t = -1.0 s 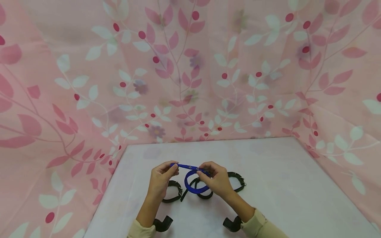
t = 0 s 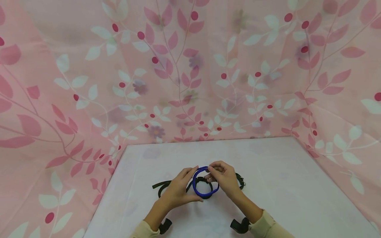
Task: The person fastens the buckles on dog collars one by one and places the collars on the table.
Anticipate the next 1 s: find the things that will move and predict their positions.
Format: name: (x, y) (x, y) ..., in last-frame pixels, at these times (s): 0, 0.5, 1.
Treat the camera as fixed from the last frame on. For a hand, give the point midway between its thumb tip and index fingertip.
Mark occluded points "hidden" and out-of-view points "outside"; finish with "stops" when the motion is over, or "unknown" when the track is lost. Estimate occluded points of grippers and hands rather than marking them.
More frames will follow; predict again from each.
blue dog collar: (205, 182) (220, 179) (243, 171)
left hand: (200, 184) (216, 180) (237, 173)
right hand: (207, 169) (221, 174) (246, 173)

